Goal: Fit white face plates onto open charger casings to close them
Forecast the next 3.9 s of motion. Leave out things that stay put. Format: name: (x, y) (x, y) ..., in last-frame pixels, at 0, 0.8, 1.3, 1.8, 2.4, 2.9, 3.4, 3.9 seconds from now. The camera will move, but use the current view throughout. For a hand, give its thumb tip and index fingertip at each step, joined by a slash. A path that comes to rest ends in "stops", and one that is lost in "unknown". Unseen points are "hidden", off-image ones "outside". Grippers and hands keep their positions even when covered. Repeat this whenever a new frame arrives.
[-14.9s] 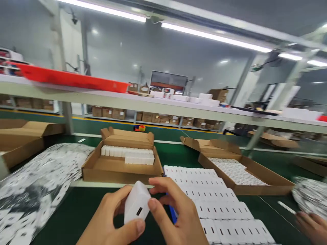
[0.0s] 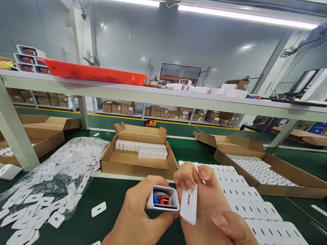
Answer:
white charger casing: (162, 199) (154, 193) (148, 192) (142, 183) (143, 181) (144, 180) (145, 184) (142, 168)
white slotted face plate: (189, 202) (173, 184) (154, 188) (146, 172) (142, 185) (143, 189) (145, 197) (145, 167)
left hand: (175, 209)/(170, 192) (166, 205)/(159, 168) (157, 196)/(160, 176) (155, 194)/(145, 169) (138, 176)/(149, 168) (141, 189)/(151, 170) (141, 196)/(149, 174) (143, 164)/(142, 163)
right hand: (211, 195)/(201, 182) (173, 174)/(169, 174) (160, 178)/(155, 180) (147, 183)/(144, 179) (155, 188)/(154, 161) (147, 189)/(147, 167) (149, 194)/(145, 171) (147, 166)/(141, 162)

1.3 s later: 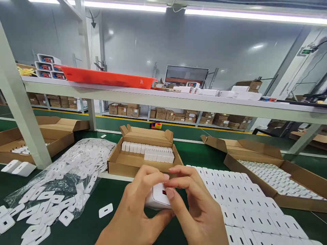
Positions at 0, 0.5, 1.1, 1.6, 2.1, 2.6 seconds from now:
white charger casing: (157, 197) (151, 187) (154, 185) (154, 185) (156, 189) (150, 172)
white slotted face plate: (163, 193) (155, 176) (153, 189) (154, 194) (156, 202) (153, 171)
left hand: (166, 202)/(170, 181) (165, 200)/(154, 174) (149, 180)/(160, 173) (152, 193)/(162, 175) (152, 201)/(160, 179) (151, 168)/(150, 167)
right hand: (169, 183)/(165, 185) (156, 187)/(154, 183) (165, 193)/(164, 165) (157, 193)/(157, 171) (159, 199)/(155, 175) (155, 171)/(149, 166)

